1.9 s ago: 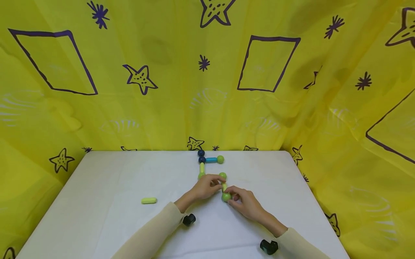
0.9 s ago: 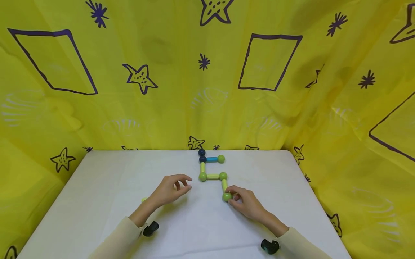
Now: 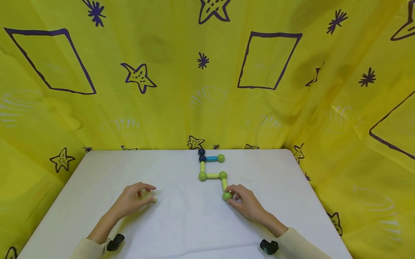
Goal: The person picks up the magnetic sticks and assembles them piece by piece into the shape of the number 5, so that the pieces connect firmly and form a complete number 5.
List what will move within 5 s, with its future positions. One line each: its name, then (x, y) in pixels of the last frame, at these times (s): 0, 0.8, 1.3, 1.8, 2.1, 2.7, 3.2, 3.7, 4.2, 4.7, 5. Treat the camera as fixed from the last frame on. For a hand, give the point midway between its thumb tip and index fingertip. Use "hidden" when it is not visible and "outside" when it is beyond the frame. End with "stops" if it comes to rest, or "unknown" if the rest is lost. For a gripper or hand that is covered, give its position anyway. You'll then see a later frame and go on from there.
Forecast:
light green magnetic stick: (149, 199) (150, 199) (151, 200) (157, 199) (162, 199) (173, 197) (192, 195) (208, 194) (212, 194) (216, 195) (216, 195)
left hand: (157, 195) (154, 202) (156, 201) (161, 201) (166, 200) (179, 198) (198, 196) (213, 196) (218, 196) stops

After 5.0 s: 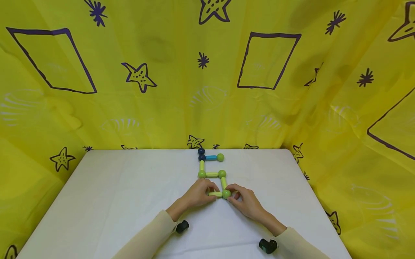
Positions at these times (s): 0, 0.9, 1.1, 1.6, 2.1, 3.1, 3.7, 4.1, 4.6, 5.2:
dark blue magnetic ball: (201, 151) (201, 151) (201, 151) (201, 151) (202, 152) (201, 152) (200, 149) (196, 152) (195, 170) (199, 190)
left hand: (221, 196) (213, 180) (209, 172) (203, 154) (204, 148) (204, 151) (203, 150) (199, 152) (198, 171) (201, 191)

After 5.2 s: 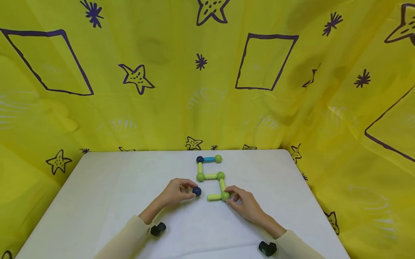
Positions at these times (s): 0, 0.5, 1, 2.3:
dark blue magnetic ball: (197, 191) (198, 195) (200, 197) (203, 199)
left hand: (199, 193) (201, 196) (202, 198) (206, 200)

